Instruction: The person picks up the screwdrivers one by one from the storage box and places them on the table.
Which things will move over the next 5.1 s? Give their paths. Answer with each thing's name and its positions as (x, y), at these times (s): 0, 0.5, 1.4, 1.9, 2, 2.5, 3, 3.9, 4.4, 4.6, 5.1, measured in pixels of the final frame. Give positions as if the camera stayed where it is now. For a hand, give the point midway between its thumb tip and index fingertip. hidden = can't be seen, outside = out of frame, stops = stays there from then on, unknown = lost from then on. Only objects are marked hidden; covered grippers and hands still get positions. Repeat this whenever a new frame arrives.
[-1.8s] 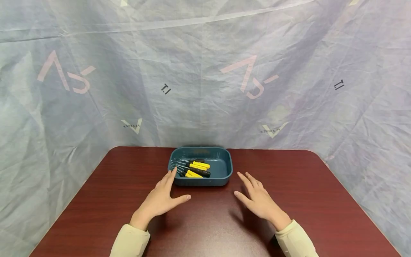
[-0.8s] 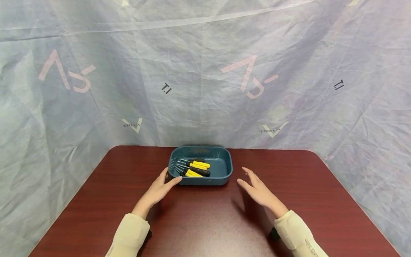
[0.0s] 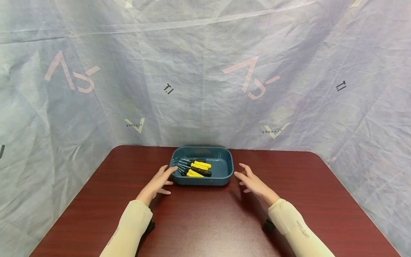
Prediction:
dark teal plastic storage box: (202, 166) (202, 166) (202, 166) (202, 166) (202, 166) (202, 167) (204, 168) (206, 172) (208, 174) (210, 175) (212, 178)
left hand: (171, 167) (174, 165) (176, 164) (174, 166) (174, 165) (175, 166) (176, 168) (179, 171) (181, 174) (182, 175) (183, 178)
right hand: (238, 169) (236, 165) (229, 162) (230, 163) (230, 163) (231, 164) (232, 165) (236, 168) (239, 171) (240, 172) (243, 175)

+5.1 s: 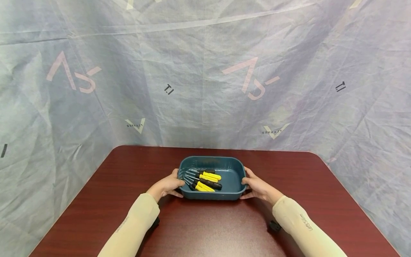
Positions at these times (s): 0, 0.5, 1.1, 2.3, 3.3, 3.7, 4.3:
dark teal plastic storage box: (212, 178) (214, 181) (215, 185) (218, 192) (220, 201) (221, 203) (222, 205)
left hand: (183, 178) (185, 181) (186, 185) (187, 194) (188, 202) (188, 204) (188, 206)
right hand: (243, 175) (245, 178) (247, 182) (250, 189) (254, 198) (255, 200) (256, 203)

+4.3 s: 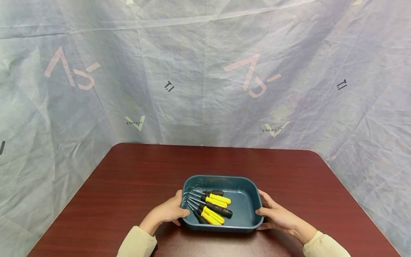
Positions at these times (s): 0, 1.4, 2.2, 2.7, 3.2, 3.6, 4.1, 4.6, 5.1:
right hand: (256, 201) (262, 197) (256, 183) (245, 181) (235, 182) (227, 186) (218, 192) (215, 194) (213, 194)

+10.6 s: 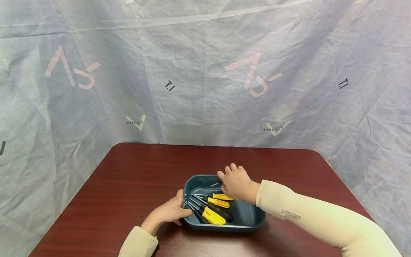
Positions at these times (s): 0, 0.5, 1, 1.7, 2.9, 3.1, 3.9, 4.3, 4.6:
small black-handled screwdriver: (224, 182) (231, 177) (240, 172) (250, 168) (263, 174) (264, 178) (265, 188) stops
right hand: (224, 182) (232, 178) (240, 173) (251, 170) (264, 176) (265, 179) (266, 188) stops

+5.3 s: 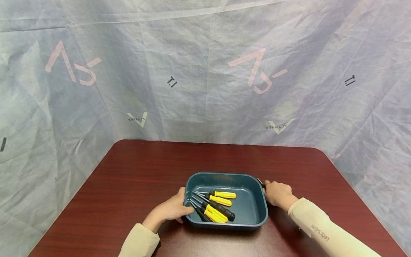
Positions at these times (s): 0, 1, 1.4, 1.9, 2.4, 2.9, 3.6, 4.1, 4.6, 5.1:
right hand: (266, 189) (268, 179) (264, 174) (256, 174) (245, 176) (232, 179) (219, 186) (217, 191) (217, 193) (218, 195)

